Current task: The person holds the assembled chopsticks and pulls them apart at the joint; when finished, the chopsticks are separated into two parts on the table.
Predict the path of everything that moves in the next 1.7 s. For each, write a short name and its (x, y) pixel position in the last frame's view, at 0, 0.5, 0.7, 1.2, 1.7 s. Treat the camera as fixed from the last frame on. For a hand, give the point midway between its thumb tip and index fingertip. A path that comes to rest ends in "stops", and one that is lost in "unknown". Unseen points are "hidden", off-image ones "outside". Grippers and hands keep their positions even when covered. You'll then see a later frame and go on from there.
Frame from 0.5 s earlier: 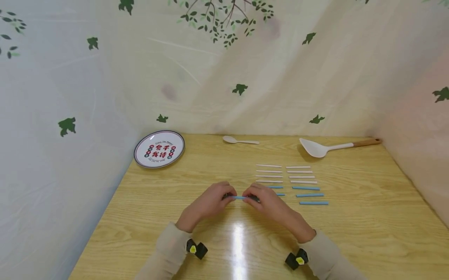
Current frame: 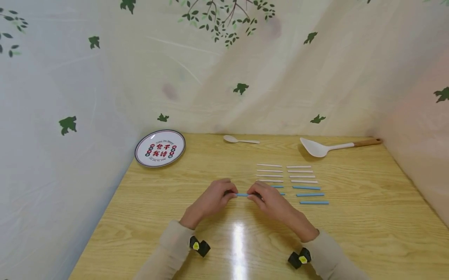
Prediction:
blue chopstick segment: (232, 194) (210, 189) (202, 187) (257, 207) (274, 215)
blue chopstick segment: (251, 195) (298, 184) (302, 187) (317, 208) (317, 215)
right hand: (248, 197) (294, 186) (300, 189) (314, 207) (314, 214)

